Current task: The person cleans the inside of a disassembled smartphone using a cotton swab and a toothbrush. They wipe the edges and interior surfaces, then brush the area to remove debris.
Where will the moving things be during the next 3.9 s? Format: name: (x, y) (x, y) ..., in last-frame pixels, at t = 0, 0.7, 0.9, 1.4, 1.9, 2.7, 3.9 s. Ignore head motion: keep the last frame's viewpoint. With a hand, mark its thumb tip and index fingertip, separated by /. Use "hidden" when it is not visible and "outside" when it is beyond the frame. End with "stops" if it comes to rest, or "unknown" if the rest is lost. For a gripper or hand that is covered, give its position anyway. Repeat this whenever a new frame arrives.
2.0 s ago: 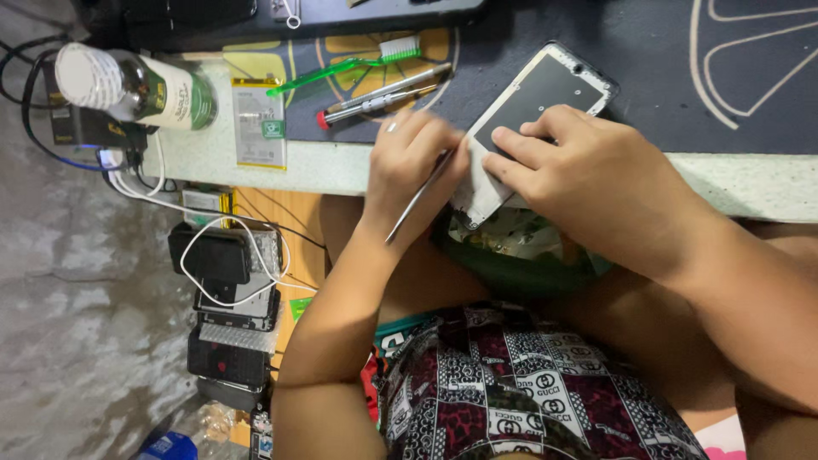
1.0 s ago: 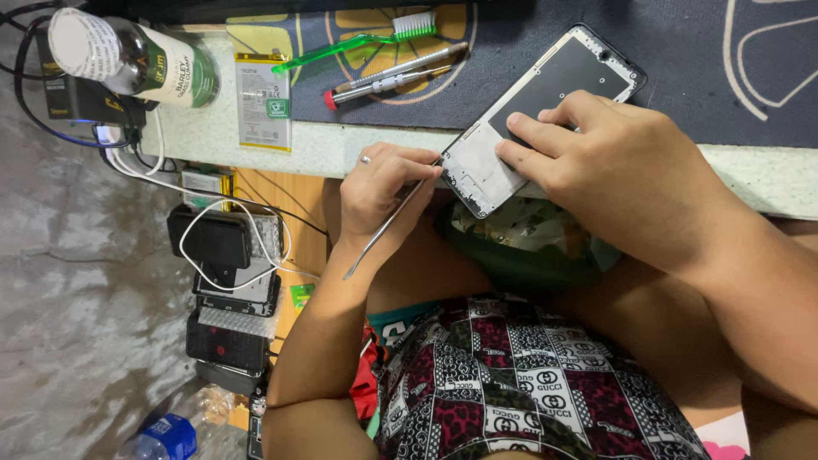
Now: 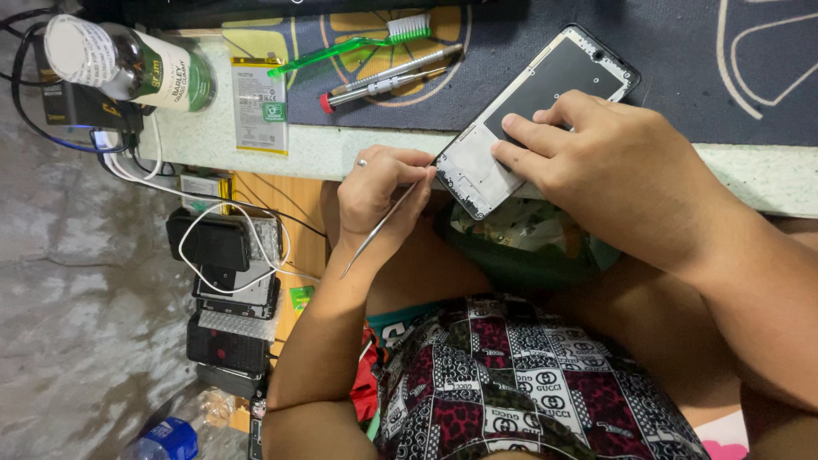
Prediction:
thin metal pry tool: (382, 225) (383, 232) (386, 234) (416, 224) (474, 145) (375, 188) (389, 84)
left hand: (431, 171)/(420, 176) (430, 174)/(421, 180) (434, 171)/(425, 178) (457, 149)/(448, 157) (508, 95)/(496, 102) (444, 145)/(429, 147) (347, 79)/(331, 74)
right hand: (550, 159)/(508, 141) (552, 162)/(508, 142) (550, 163)/(506, 141) (551, 174)/(506, 141) (555, 178)/(519, 149) (560, 171)/(521, 136) (576, 143)/(561, 145)

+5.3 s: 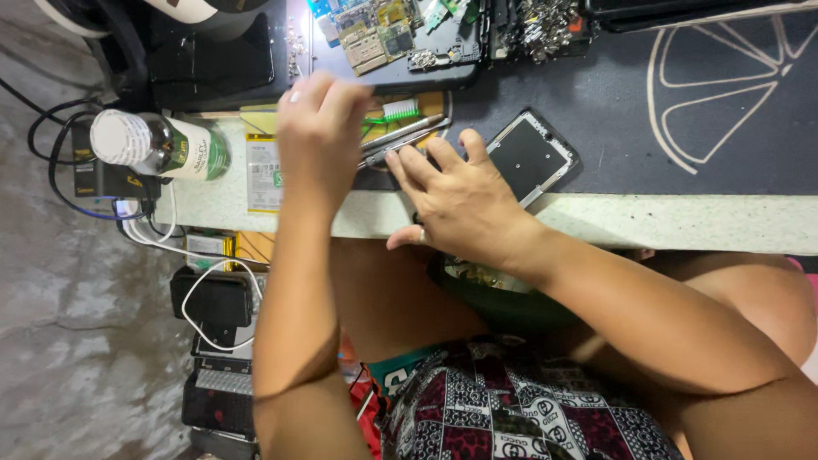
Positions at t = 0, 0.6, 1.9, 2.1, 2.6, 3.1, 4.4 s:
disassembled smartphone frame: (505, 172) (502, 179) (483, 191) (494, 182) (496, 180) (504, 172) (499, 172)
green toothbrush: (366, 121) (330, 140) (340, 250) (369, 238) (441, 157) (508, 142) (475, 114)
left hand: (365, 96)/(362, 95) (318, 151)/(313, 135) (343, 260)/(340, 242) (361, 245)/(359, 231) (431, 160)/(438, 159) (487, 142)/(495, 140) (473, 131)/(482, 135)
right hand: (391, 246)/(395, 154) (372, 245)/(379, 157) (472, 248)/(480, 170) (474, 238)/(475, 181) (475, 234)/(488, 194) (492, 228)/(487, 204) (498, 234)/(489, 212)

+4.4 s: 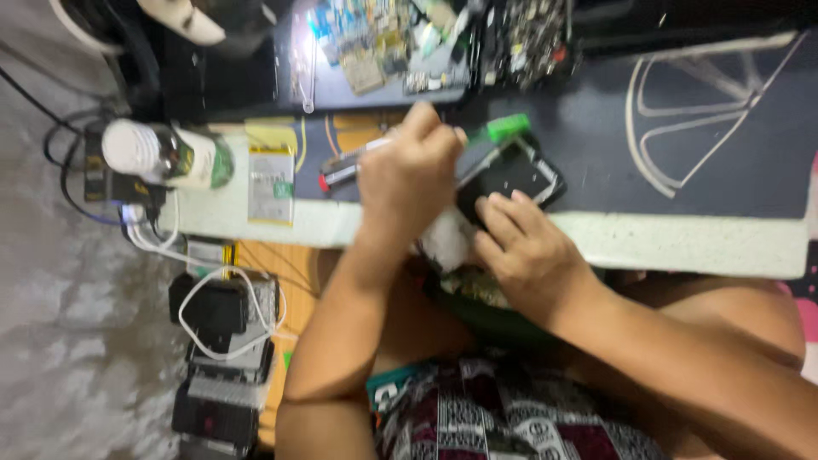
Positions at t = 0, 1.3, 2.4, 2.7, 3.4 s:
disassembled smartphone frame: (488, 194) (489, 196) (482, 197) (392, 206) (386, 221)
green toothbrush: (463, 142) (476, 139) (472, 164) (297, 250) (401, 240)
left hand: (464, 155)/(472, 160) (468, 146)/(479, 147) (455, 173)/(450, 182) (309, 255)/(301, 256) (394, 247)/(384, 249)
right hand: (487, 253)/(478, 232) (478, 250)/(478, 226) (482, 247)/(487, 200) (481, 251)/(474, 161) (431, 265)/(408, 185)

